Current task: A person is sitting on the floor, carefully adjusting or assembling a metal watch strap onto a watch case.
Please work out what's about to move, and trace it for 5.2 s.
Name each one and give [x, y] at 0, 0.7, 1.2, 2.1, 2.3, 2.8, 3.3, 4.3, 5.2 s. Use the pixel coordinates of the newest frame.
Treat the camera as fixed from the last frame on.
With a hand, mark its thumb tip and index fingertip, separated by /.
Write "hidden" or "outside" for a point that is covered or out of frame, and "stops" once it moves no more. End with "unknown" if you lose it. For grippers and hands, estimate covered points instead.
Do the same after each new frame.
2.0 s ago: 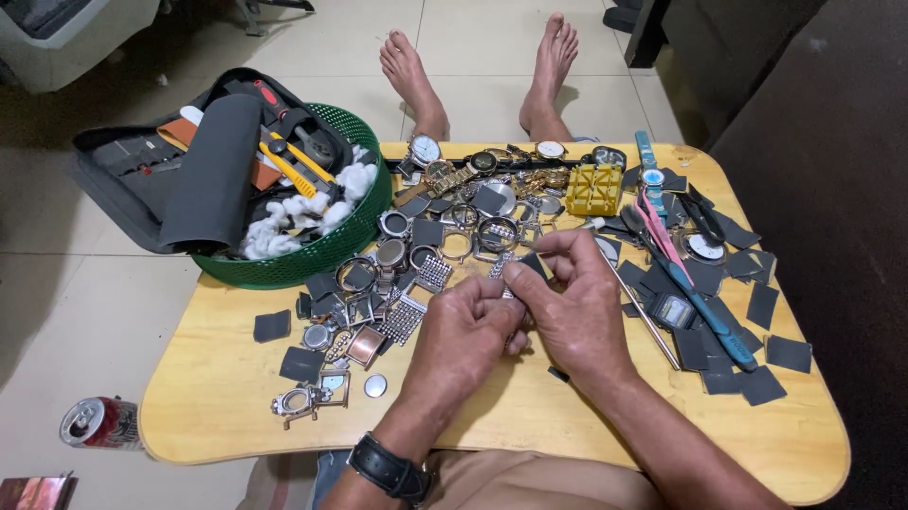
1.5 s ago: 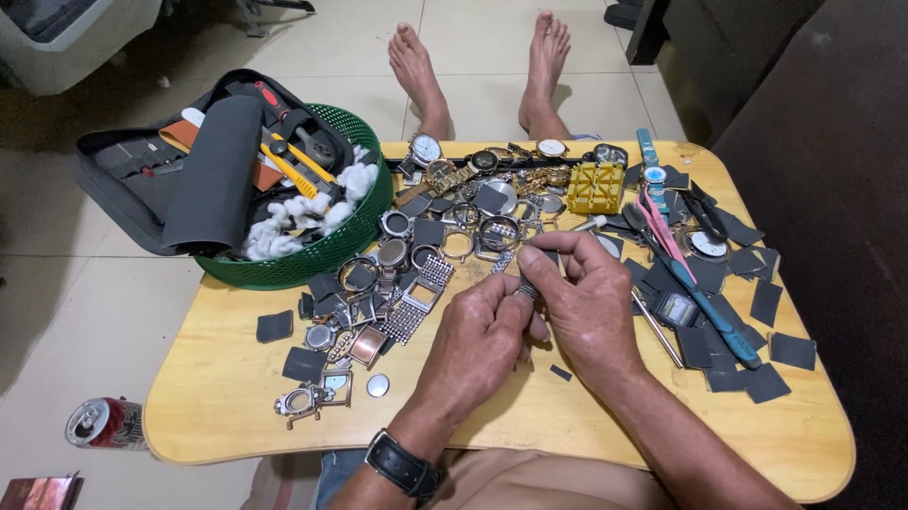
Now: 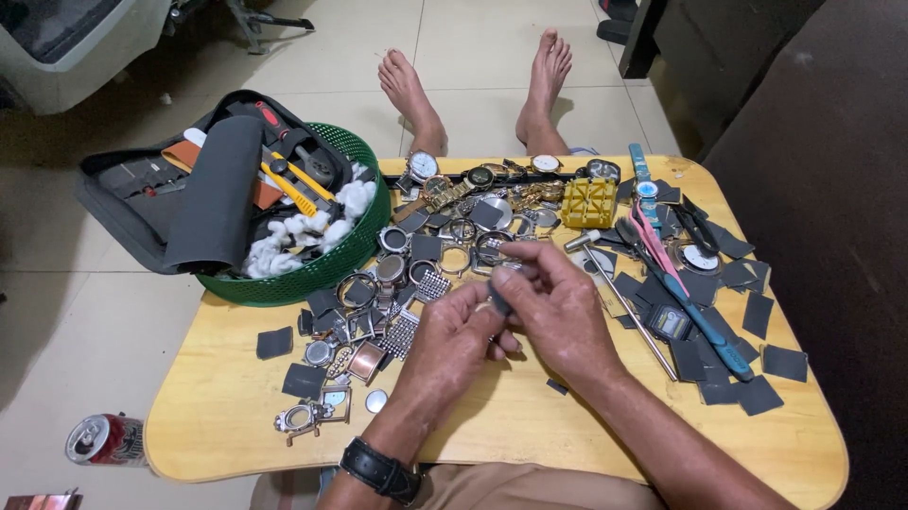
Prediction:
small dark gray sandpaper square: [499, 295] [498, 290] [496, 293] [520, 282] [516, 284] [518, 282] [516, 283] [513, 282] [527, 275]
right hand: [503, 273]/[504, 251] [501, 268]/[497, 266] [495, 277]/[497, 273] [495, 280]/[497, 266] [495, 281]/[498, 253] [499, 284]/[501, 263] stops

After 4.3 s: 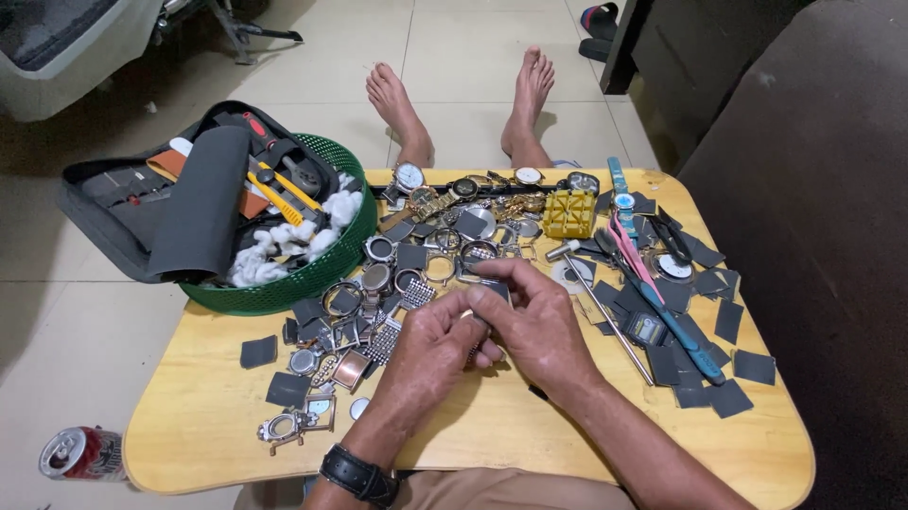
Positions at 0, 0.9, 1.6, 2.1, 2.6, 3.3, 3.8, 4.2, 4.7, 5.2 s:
silver watch case with metal link strap: [470, 316] [485, 317] [475, 321] [477, 326] [477, 334] [481, 326] [482, 325] [478, 328] stops
small dark gray sandpaper square: [495, 292] [509, 286] [495, 289] [496, 288] [496, 295] [510, 280] [511, 280] [504, 291] stops
right hand: [477, 290]/[480, 272] [484, 286]/[485, 276] [476, 293]/[480, 272] [477, 294]/[480, 270] [477, 294]/[482, 269] [491, 277]/[494, 264] [486, 280]/[488, 264] [481, 292]/[490, 264] stops

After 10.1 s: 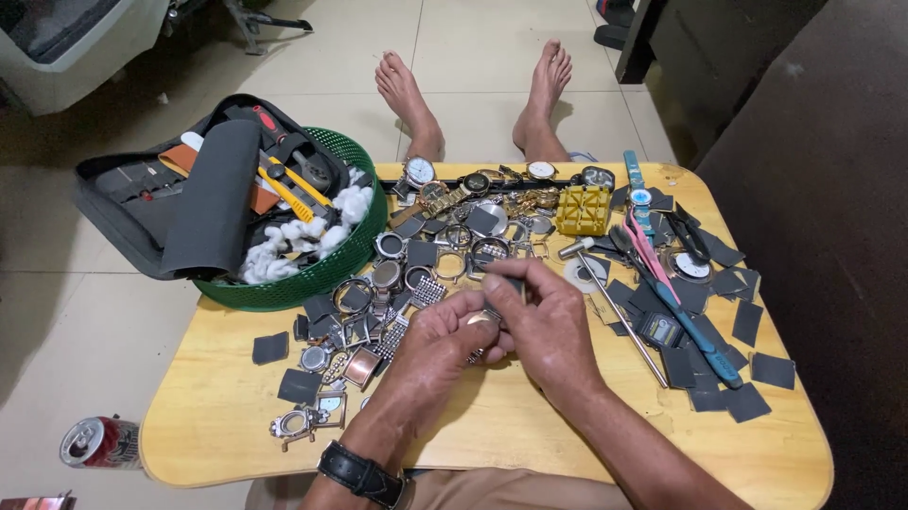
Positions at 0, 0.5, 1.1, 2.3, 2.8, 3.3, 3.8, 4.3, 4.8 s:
left hand: [495, 331]/[515, 307] [493, 323]/[509, 300] [491, 325]/[507, 312] [487, 311]/[507, 313] [487, 318]/[508, 310] [485, 322]/[507, 301] [486, 323]/[509, 305] [494, 331]/[513, 306] [496, 331]/[508, 314]
right hand: [491, 288]/[488, 274] [485, 289]/[489, 261] [489, 282]/[496, 259] [489, 283]/[488, 265] [482, 289]/[479, 268] [480, 292]/[486, 263] [485, 289]/[487, 258] [486, 291]/[483, 272] [480, 304]/[479, 278]

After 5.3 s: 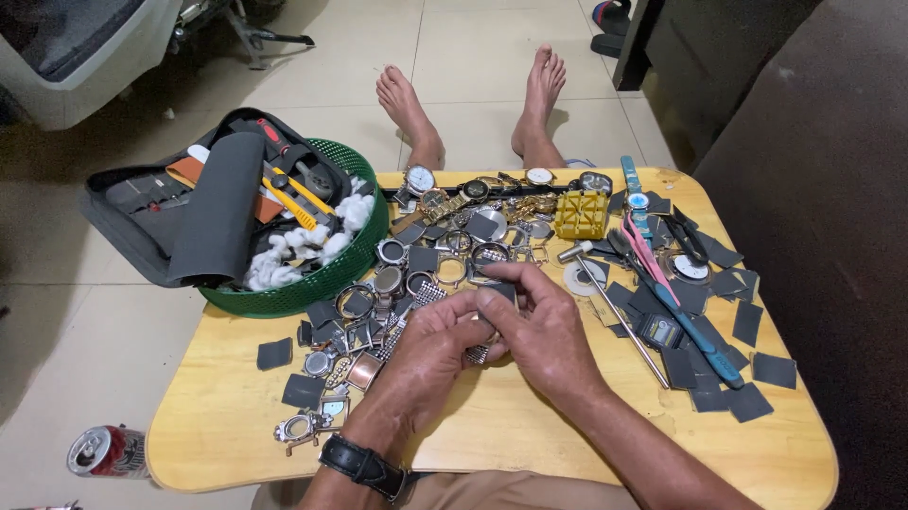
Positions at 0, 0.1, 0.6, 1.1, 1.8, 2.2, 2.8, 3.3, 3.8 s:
right hand: [481, 302]/[485, 274] [492, 288]/[496, 272] [490, 305]/[489, 276] [491, 296]/[490, 280] [487, 296]/[488, 278] [498, 292]/[494, 272] [480, 298]/[493, 271] [476, 300]/[486, 273] [496, 288]/[501, 267]

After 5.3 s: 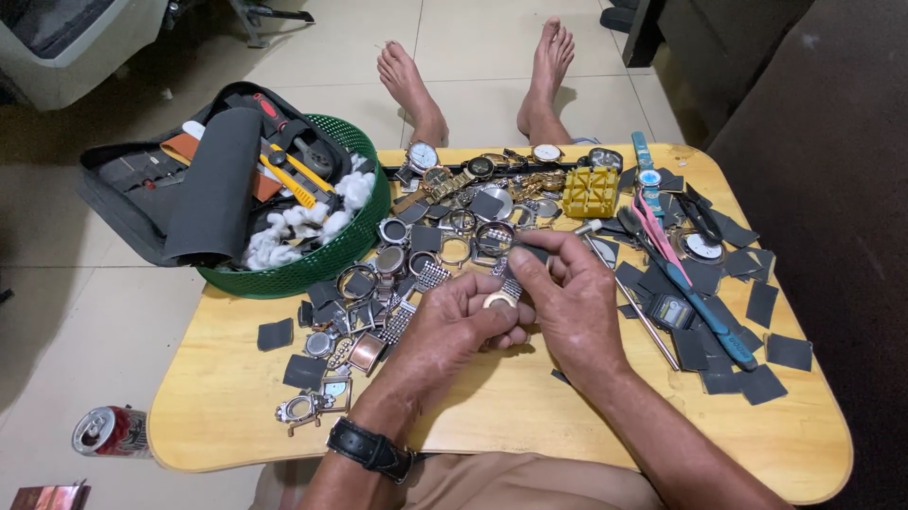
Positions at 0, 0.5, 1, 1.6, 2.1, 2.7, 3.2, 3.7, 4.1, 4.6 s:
silver watch case with metal link strap: [501, 300] [485, 297] [489, 298] [481, 302] [486, 303] [479, 307] [483, 301] stops
small dark gray sandpaper square: [533, 256] [510, 271] [511, 266] [502, 275] [510, 270] [507, 273] [506, 273] [505, 268] [495, 280] [502, 274]
left hand: [514, 315]/[513, 283] [509, 306]/[515, 283] [507, 304]/[517, 288] [501, 302]/[514, 281] [502, 305]/[517, 282] [502, 309]/[519, 283] [493, 309]/[511, 276] [509, 304]/[523, 284] stops
right hand: [517, 258]/[522, 235] [494, 272]/[494, 254] [497, 255]/[505, 244] [490, 274]/[489, 259] [494, 271]/[497, 244] [489, 276]/[495, 249] [500, 267]/[498, 258] [496, 255]/[509, 249] [488, 274]/[503, 239] [493, 272]/[505, 242]

